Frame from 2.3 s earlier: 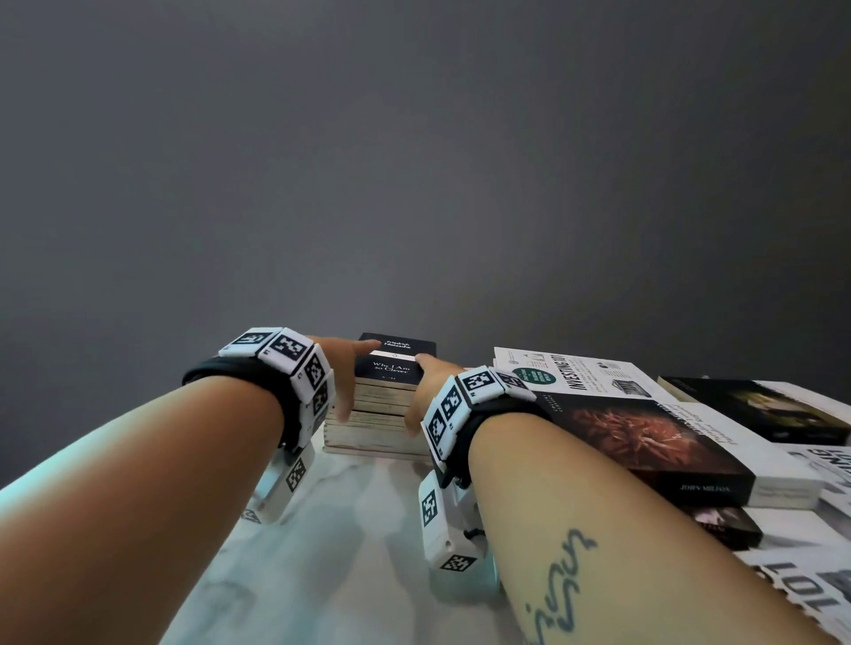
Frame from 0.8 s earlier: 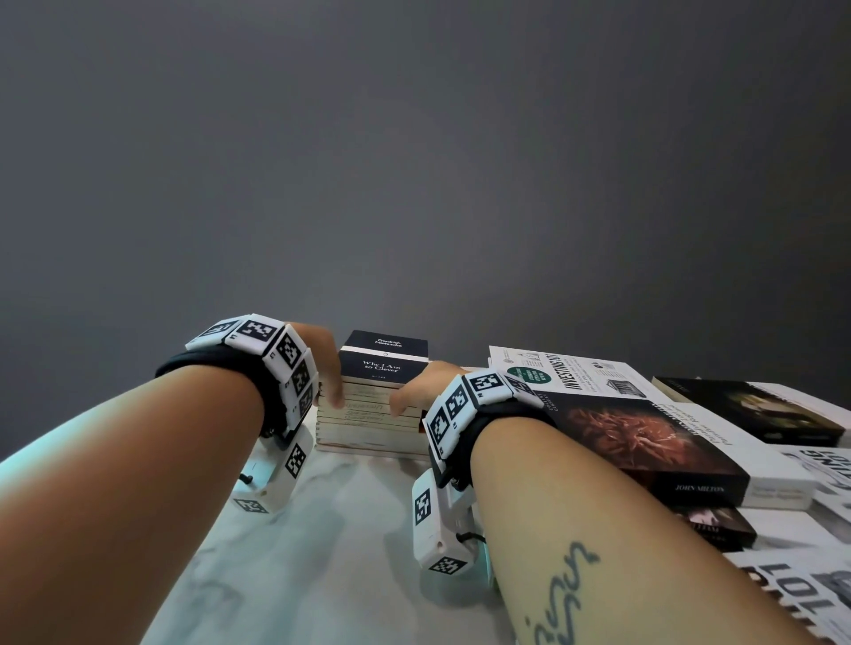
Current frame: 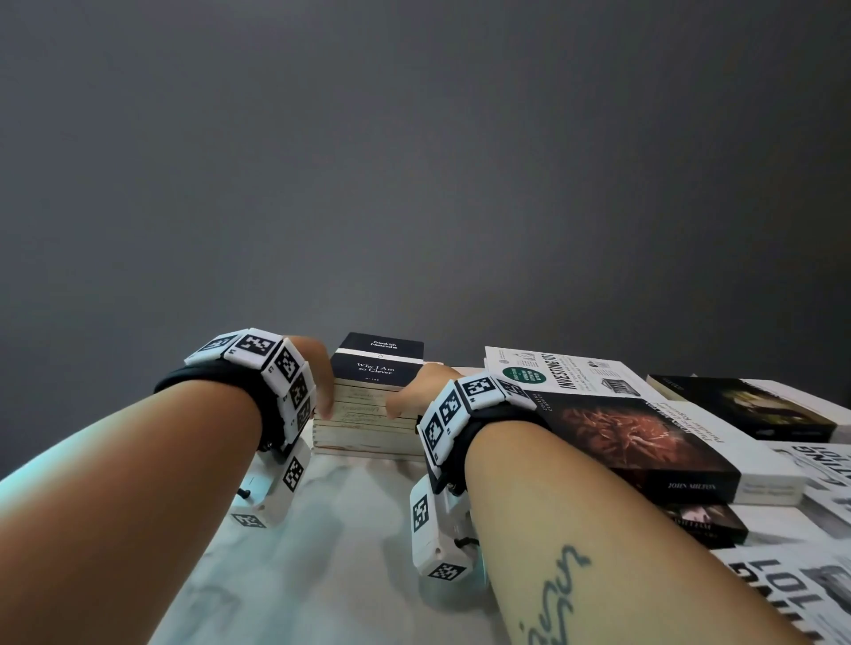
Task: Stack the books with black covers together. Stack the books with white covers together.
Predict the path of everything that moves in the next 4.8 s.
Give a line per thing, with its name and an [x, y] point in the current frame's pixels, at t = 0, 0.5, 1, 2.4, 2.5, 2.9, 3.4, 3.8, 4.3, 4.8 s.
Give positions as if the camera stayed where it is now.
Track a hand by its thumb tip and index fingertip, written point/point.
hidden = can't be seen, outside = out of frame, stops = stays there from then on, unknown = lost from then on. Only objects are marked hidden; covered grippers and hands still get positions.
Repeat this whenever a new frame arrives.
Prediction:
left hand: [321, 419]/[321, 413] [336, 353]/[315, 312] [592, 211]/[476, 73] outside unknown
right hand: [388, 410]/[402, 406] [358, 332]/[383, 352] unknown

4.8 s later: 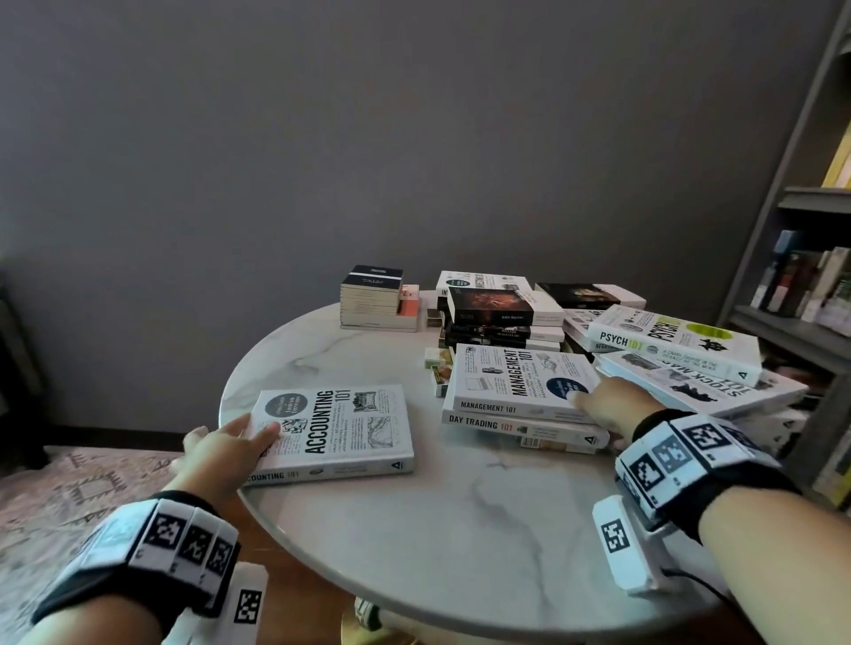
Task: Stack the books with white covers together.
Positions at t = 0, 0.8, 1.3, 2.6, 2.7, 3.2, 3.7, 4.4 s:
white Accounting 101 book: [328, 431] [372, 442] stops
white Management 101 book: [521, 382] [523, 365] [495, 319] [314, 417] [315, 416] [310, 449] stops
white Day Trading 101 book: [521, 426] [521, 426] [521, 426] [524, 397] [523, 396] [516, 392] [487, 334] [329, 385]
left hand: [271, 418]/[243, 414] [276, 413]/[262, 413] [348, 310]/[389, 328] [291, 415]/[247, 394] [296, 399]/[255, 374] [361, 374]/[342, 349] [389, 331]/[394, 352] [269, 371]/[270, 370]
right hand: [572, 391]/[595, 407] [595, 361]/[584, 373] [593, 308]/[599, 329] [566, 394]/[578, 396] [564, 397]/[583, 404] [560, 399]/[586, 411] [552, 335]/[541, 331] [505, 328]/[500, 333]

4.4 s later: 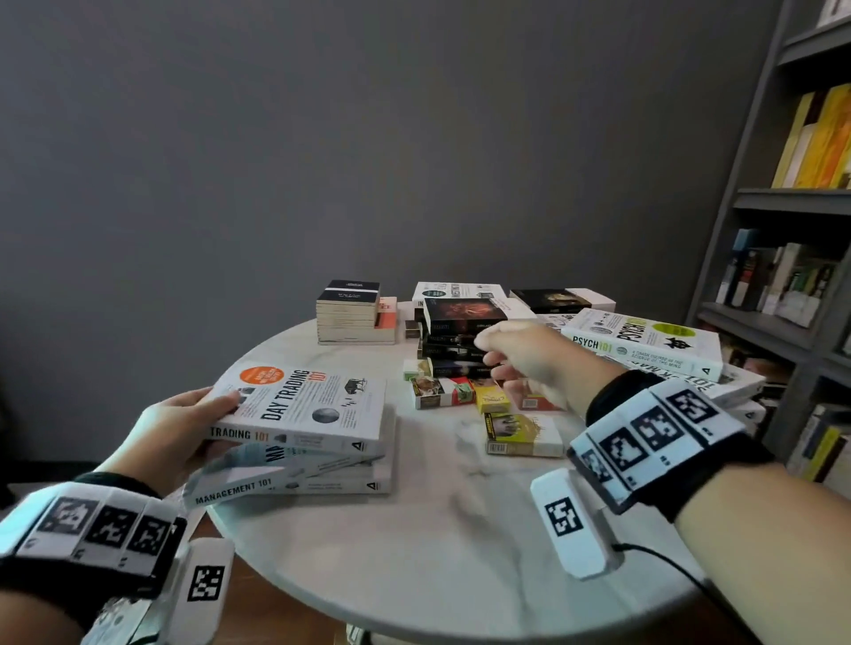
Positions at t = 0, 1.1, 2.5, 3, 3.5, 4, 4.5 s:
white Day Trading 101 book: [300, 406] [383, 450] stops
white Psych 101 book: [644, 343] [636, 340] [720, 374] [684, 392] [382, 366] [298, 403] [310, 403]
white Stock Market 101 book: [725, 386] [725, 386] [725, 386] [725, 386] [725, 386] [725, 386] [692, 378]
left hand: [242, 394]/[244, 393] [468, 363]/[454, 340] [604, 374]/[580, 348] [558, 377]/[552, 378] [297, 370]/[300, 375] [233, 401]/[236, 425] [279, 395]/[207, 389]
right hand: [476, 338]/[472, 344] [667, 324]/[715, 349] [772, 410]/[765, 408] [843, 509]/[737, 440] [720, 412]/[707, 407] [707, 407]/[710, 409] [662, 388]/[657, 404]

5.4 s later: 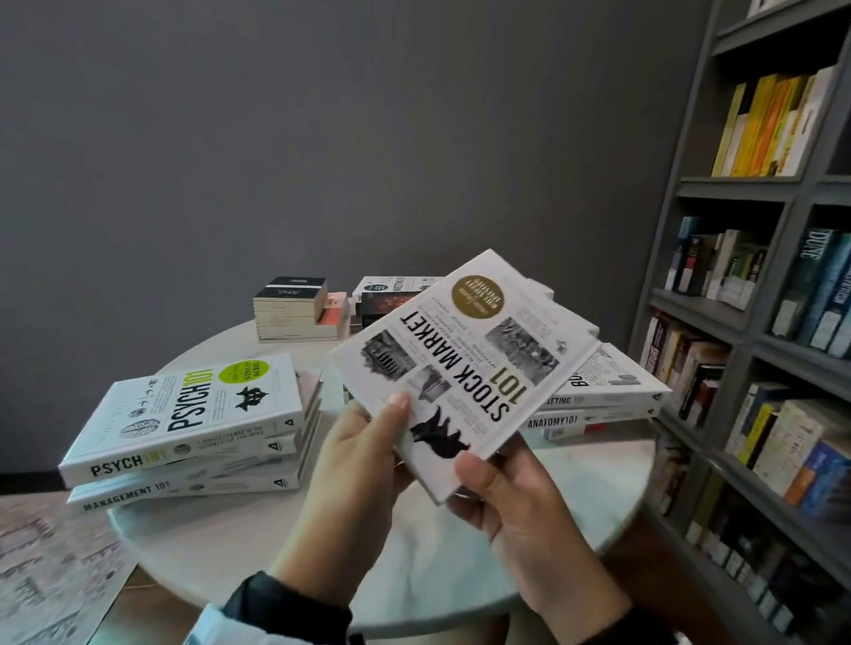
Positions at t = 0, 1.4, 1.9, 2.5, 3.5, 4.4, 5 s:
white Stock Market 101 book: [465, 370] [195, 379] [183, 407] stops
white Budgeting 101 book: [609, 379] [609, 379] [569, 372] [633, 396] [515, 287] [194, 371] [185, 373]
white Anatomy 101 book: [585, 418] [585, 418] [585, 418] [585, 418] [585, 418] [565, 390] [510, 321]
left hand: [405, 392]/[421, 384] [232, 401]/[238, 372] [314, 368]/[295, 357] [439, 377]/[438, 361] [382, 302]/[395, 300] [136, 364]/[124, 399] [126, 360]/[71, 372]
right hand: [465, 475]/[452, 415] [415, 361]/[417, 372] [614, 368]/[637, 394] [702, 406]/[695, 409] [651, 334]/[643, 340] [629, 395]/[623, 398] [595, 327]/[584, 327]

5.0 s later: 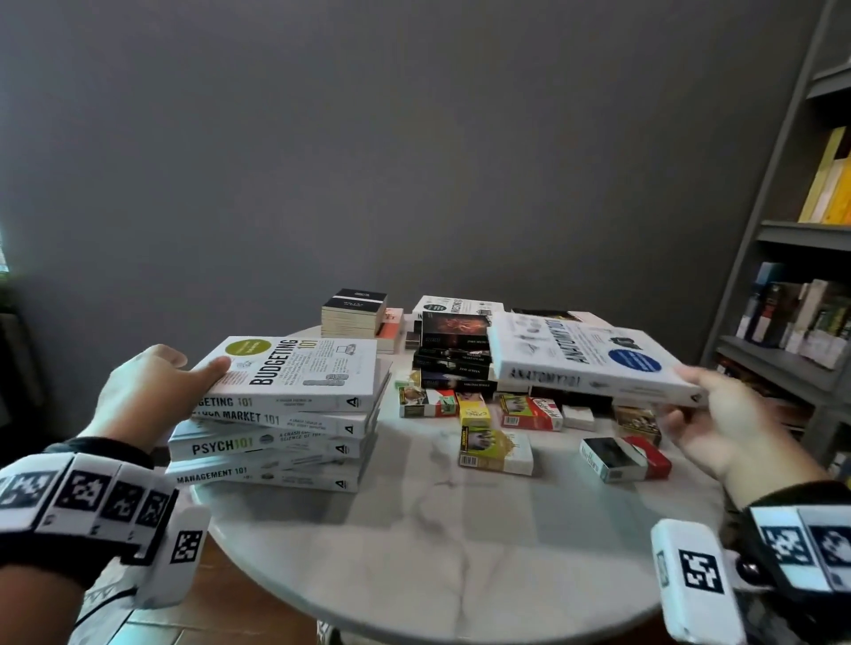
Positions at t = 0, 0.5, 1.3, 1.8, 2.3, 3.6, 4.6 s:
white Budgeting 101 book: [289, 372] [269, 389] stops
white Anatomy 101 book: [588, 356] [326, 351] [311, 355] stops
white Negotiating 101 book: [594, 357] [594, 357] [594, 357] [594, 357] [597, 350] [555, 248] [310, 344]
left hand: [226, 353]/[179, 358] [204, 332]/[201, 382] [260, 312]/[226, 316] [542, 323]/[524, 318] [594, 362]/[590, 370] [505, 215]/[480, 183] [272, 316]/[247, 313]
right hand: [670, 371]/[658, 370] [399, 358]/[392, 361] [432, 326]/[420, 346] [612, 303]/[604, 314] [668, 341]/[674, 353] [652, 247]/[623, 244] [362, 334]/[374, 346]

